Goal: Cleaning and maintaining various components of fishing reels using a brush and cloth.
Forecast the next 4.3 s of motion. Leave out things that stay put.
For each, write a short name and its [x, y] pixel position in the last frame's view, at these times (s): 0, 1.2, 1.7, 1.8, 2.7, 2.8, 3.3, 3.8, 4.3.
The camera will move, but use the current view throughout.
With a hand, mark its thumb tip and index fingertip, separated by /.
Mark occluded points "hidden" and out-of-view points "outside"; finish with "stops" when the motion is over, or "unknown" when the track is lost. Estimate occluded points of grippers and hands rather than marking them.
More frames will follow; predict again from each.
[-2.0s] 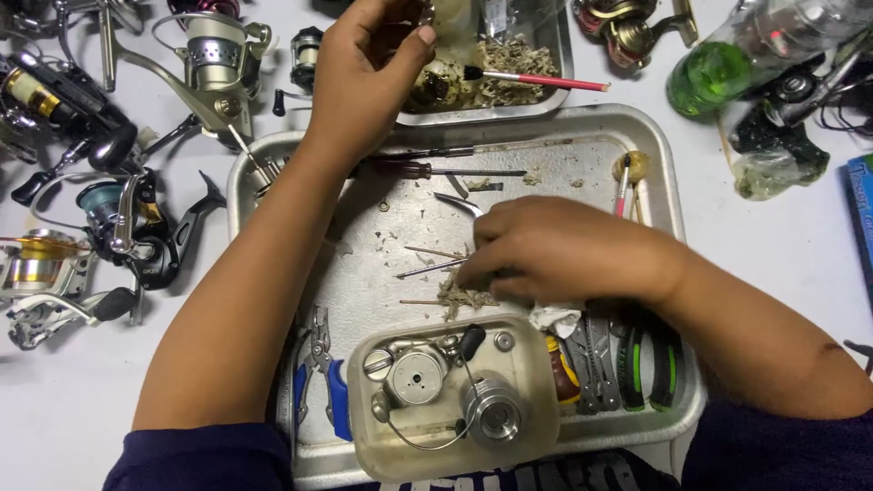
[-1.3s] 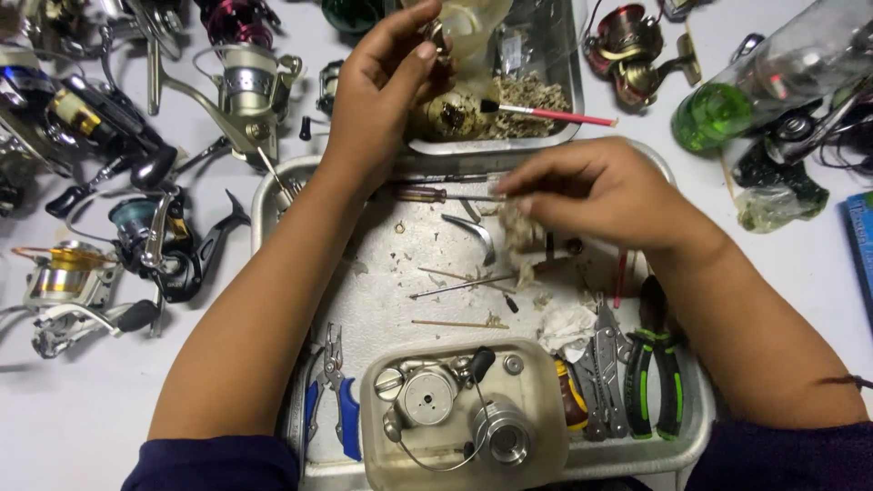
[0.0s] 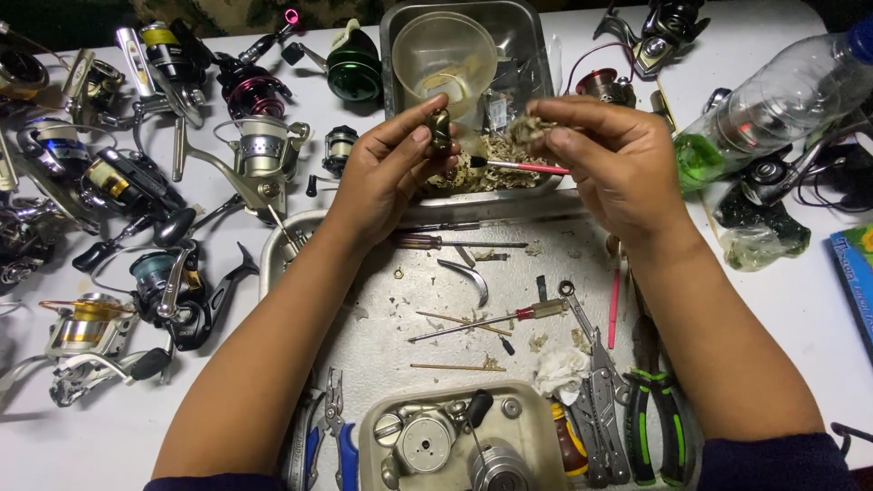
dirty shredded tissue scrap: [529, 132] [536, 128] [541, 96] [541, 94] [565, 40] [564, 39] [548, 65] [536, 41] [525, 80]
right hand: [551, 139]/[542, 108] [553, 121]/[549, 124] [560, 93]/[554, 83] [560, 89]/[561, 81] [596, 9]/outside [594, 12]/outside [560, 42]/[554, 26] [537, 33]/[530, 20] [533, 59]/[531, 43]

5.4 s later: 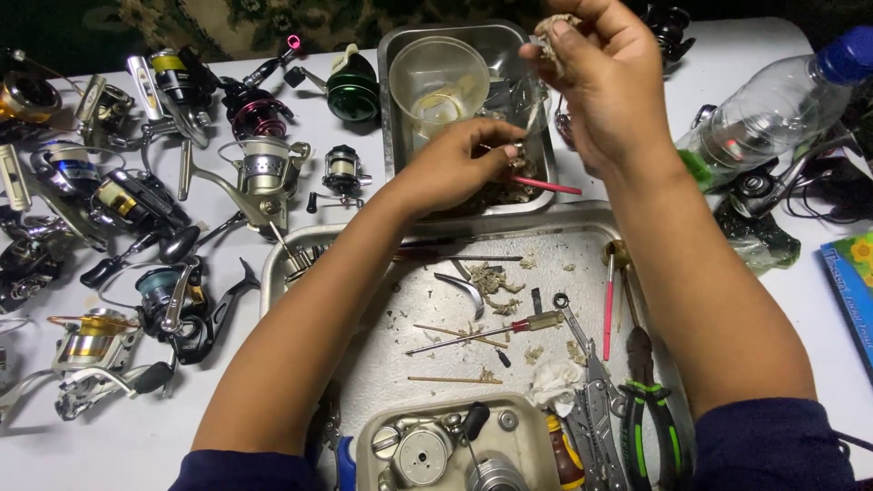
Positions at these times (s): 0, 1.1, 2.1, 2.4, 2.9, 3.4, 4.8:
small shiny metal reel cap: [516, 154] [462, 163] [463, 157] [463, 156] [464, 153] [459, 151] [464, 185]
dirty shredded tissue scrap: [550, 48] [470, 153] [467, 151] [468, 148] [472, 149] [466, 146] [473, 181]
left hand: [516, 151]/[525, 137] [446, 166]/[459, 142] [453, 168]/[462, 140] [456, 166]/[462, 138] [462, 170]/[464, 136] [451, 161]/[455, 128] [455, 185]/[469, 159]
right hand: [553, 27]/[556, 11] [478, 161]/[470, 147] [472, 141]/[477, 145] [467, 142]/[478, 140] [469, 158]/[476, 149] [469, 153]/[464, 149] [476, 181]/[486, 176]

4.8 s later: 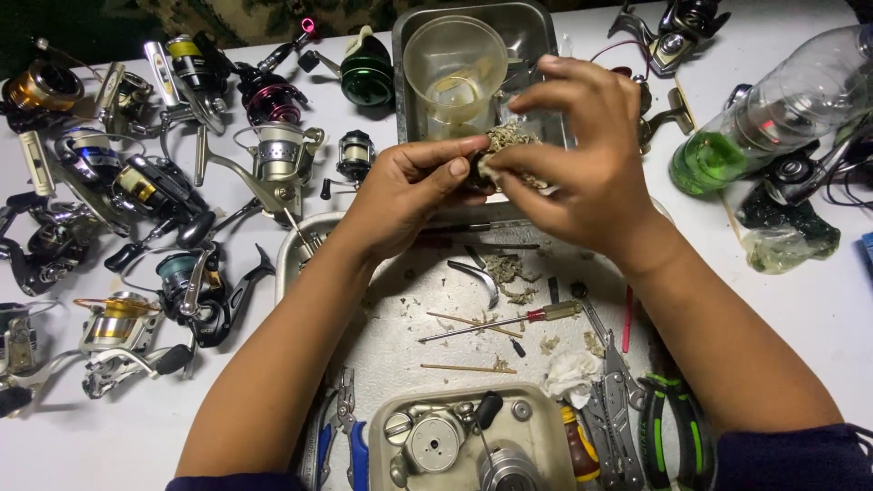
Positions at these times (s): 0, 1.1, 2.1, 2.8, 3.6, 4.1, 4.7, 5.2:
small shiny metal reel cap: [479, 170] [477, 169] [474, 164] [481, 172] [469, 159] [474, 168] [481, 155] [468, 142]
dirty shredded tissue scrap: [488, 166] [483, 181] [505, 149] [490, 177] [498, 156] [479, 168] [495, 158] [496, 155]
left hand: [469, 171]/[485, 143] [471, 171]/[483, 148] [464, 167]/[475, 137] [479, 175]/[487, 146] [459, 164]/[472, 141] [470, 172]/[478, 139] [478, 176]/[479, 130] [466, 161]/[453, 115]
right hand: [492, 166]/[502, 161] [477, 196]/[488, 169] [513, 153]/[509, 141] [491, 181]/[490, 167] [503, 153]/[498, 145] [485, 171]/[484, 152] [484, 182]/[485, 166] [489, 167]/[492, 152]

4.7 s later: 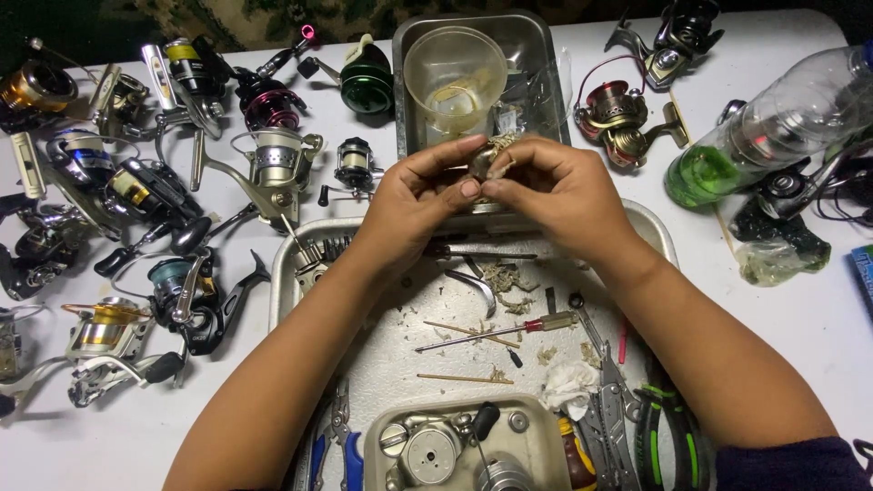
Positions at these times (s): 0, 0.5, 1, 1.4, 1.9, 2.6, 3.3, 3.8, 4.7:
small shiny metal reel cap: [483, 166] [470, 153] [474, 152] [476, 154] [477, 162] [482, 177] [488, 183] [486, 180] [478, 172]
left hand: [480, 187]/[481, 141] [467, 171]/[455, 125] [473, 166]/[464, 132] [469, 166]/[471, 133] [482, 172]/[476, 135] [489, 182]/[484, 149] [487, 195]/[488, 152] [484, 196]/[477, 153] [463, 181]/[480, 147]
right hand: [485, 193]/[486, 177] [490, 178]/[493, 163] [486, 164]/[484, 145] [487, 167]/[489, 147] [483, 188]/[480, 169] [497, 170]/[490, 148] [494, 167]/[491, 157] [493, 169]/[497, 156] [491, 180]/[495, 161]

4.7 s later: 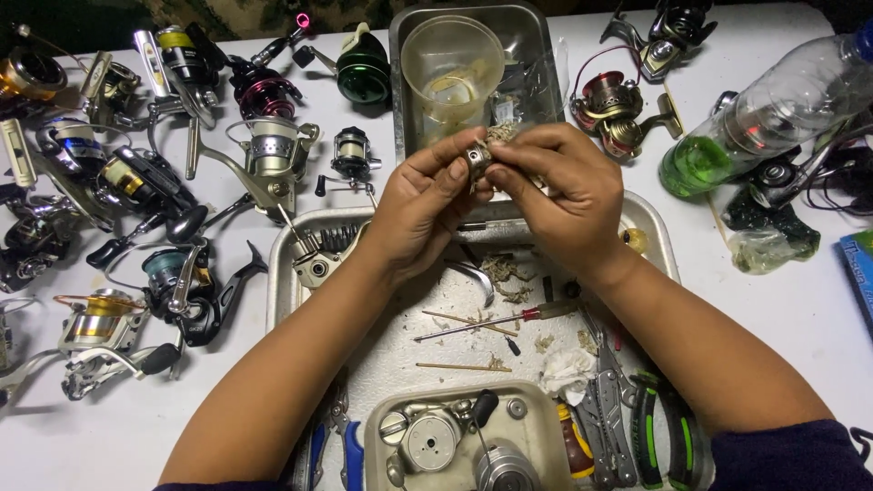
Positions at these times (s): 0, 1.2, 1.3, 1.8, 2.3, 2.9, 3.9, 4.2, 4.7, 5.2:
small shiny metal reel cap: [476, 160] [480, 154] [481, 154] [473, 151] [481, 158] [489, 162] [485, 164] [534, 261] [538, 295] [538, 295]
dirty shredded tissue scrap: [488, 145] [483, 141] [484, 142] [478, 137] [484, 147] [502, 141] [518, 165] [556, 280] [572, 291] [572, 291]
crumpled white tissue: [567, 372] [567, 372] [567, 372] [567, 372] [567, 372] [567, 372] [567, 372] [567, 372] [566, 379] [539, 235]
left hand: [461, 168]/[477, 135] [473, 158]/[477, 138] [476, 160]/[476, 138] [467, 161]/[453, 119] [478, 178]/[475, 147] [496, 182]/[471, 137] [488, 193]/[467, 124] [517, 276]/[550, 222] [488, 173]/[533, 153] [542, 234]/[552, 169]
right hand: [490, 166]/[494, 146] [490, 166]/[487, 150] [487, 164]/[491, 152] [491, 153]/[487, 137] [487, 158]/[489, 146] [503, 147]/[511, 135] [540, 182]/[545, 180] [568, 288]/[556, 284] [579, 376]/[563, 370] [550, 207]/[547, 188]

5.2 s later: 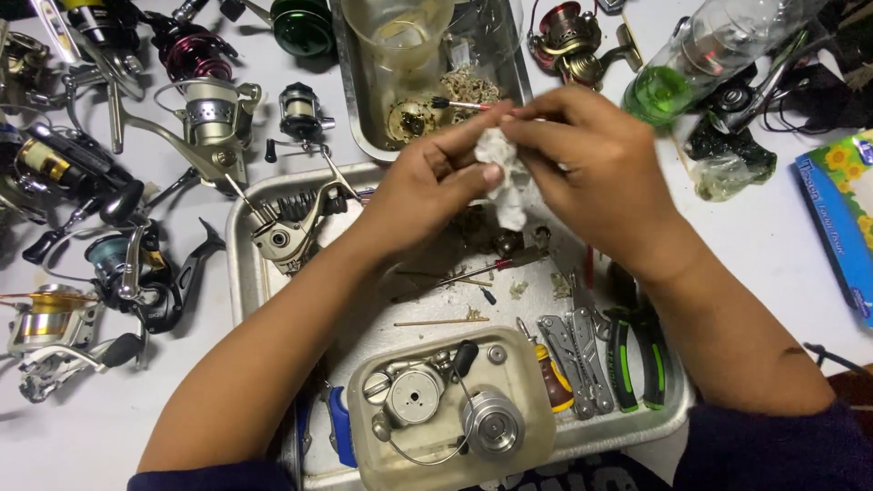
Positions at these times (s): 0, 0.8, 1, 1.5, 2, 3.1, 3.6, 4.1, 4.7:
small shiny metal reel cap: [507, 241] [507, 241] [507, 241] [510, 240] [503, 153] hidden [481, 154] [451, 124] [462, 138]
crumpled white tissue: [502, 177] [496, 132] [507, 131] [645, 125] [625, 70] [496, 139] [508, 177] [518, 145] [533, 141]
left hand: [505, 176]/[510, 107] [488, 141]/[494, 79] [496, 150]/[500, 78] [505, 273]/[513, 248] [497, 176]/[496, 163] [471, 144]/[468, 145] [497, 172]/[485, 124] [439, 131]/[448, 80] [473, 141]/[480, 118]
right hand: [511, 146]/[505, 125] [496, 130]/[496, 124] [510, 109]/[507, 111] [687, 1]/[633, 56] [593, 56]/[611, 37] [484, 147]/[475, 108] [490, 134]/[502, 114] [513, 127]/[500, 94] [497, 150]/[488, 137]

